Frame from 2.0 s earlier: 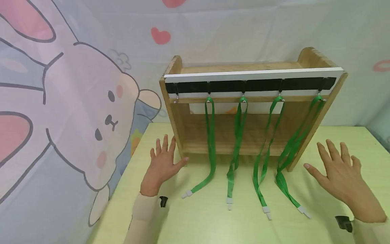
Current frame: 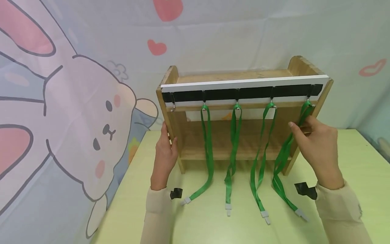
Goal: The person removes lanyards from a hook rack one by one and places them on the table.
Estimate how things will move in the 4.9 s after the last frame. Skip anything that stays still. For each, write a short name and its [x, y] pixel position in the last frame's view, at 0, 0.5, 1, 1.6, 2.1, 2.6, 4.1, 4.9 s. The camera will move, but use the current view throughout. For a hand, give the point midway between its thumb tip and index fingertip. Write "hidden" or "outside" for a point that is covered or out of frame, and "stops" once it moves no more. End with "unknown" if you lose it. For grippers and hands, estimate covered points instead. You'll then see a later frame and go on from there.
green lanyard: [284, 153] [286, 156] [288, 163] [303, 168] [308, 180] [306, 191] [289, 212] [282, 211]
right hand: [287, 126] [289, 119] [294, 122] [303, 134] [304, 146] [298, 159] [277, 196] [278, 195]

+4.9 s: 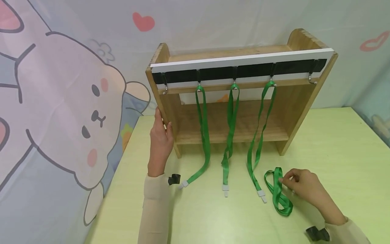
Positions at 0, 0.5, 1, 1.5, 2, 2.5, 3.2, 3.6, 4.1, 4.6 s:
green lanyard: [256, 144] [256, 144] [256, 144] [256, 144] [256, 144] [255, 145] [257, 149] [259, 149] [261, 151] [258, 159]
right hand: [274, 177] [279, 151] [274, 130] [260, 111] [254, 112] [253, 111] [254, 114] [255, 115] [257, 116] [253, 132]

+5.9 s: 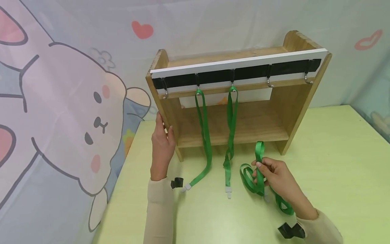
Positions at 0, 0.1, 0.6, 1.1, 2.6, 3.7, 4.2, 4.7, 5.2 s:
green lanyard: [256, 176] [254, 179] [251, 183] [247, 183] [236, 184] stops
green lanyard: [230, 142] [230, 142] [230, 142] [230, 142] [230, 142] [230, 142] [222, 142] [225, 144] [229, 147]
right hand: [249, 162] [247, 166] [245, 175] [244, 177] [242, 140] [221, 118] [216, 114] [226, 112] [224, 118]

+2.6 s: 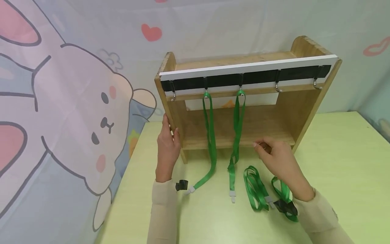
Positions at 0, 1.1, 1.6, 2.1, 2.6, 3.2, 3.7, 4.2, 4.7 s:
green lanyard: [236, 146] [236, 146] [228, 146] [232, 147] [235, 150] [237, 162] [233, 173] [227, 178] [224, 185]
right hand: [248, 144] [227, 121] [223, 117] [233, 115] [231, 121] [234, 138] [231, 148] [220, 159] [220, 170]

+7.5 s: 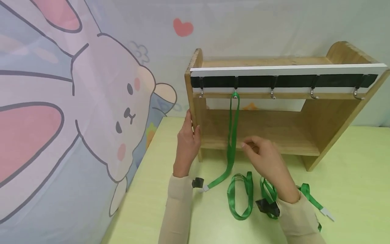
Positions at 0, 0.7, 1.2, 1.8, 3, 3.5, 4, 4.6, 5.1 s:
green lanyard: [232, 148] [232, 148] [230, 150] [225, 149] [213, 153] [208, 160] [211, 169] [212, 176] [213, 178]
right hand: [237, 142] [223, 123] [220, 117] [216, 114] [204, 139] [199, 150] [203, 156] [206, 163] [209, 166]

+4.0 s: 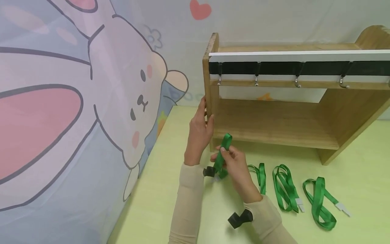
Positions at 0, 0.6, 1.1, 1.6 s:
green lanyard: [221, 160] [222, 167] stops
right hand: [215, 147] [217, 154] [220, 157] [224, 159]

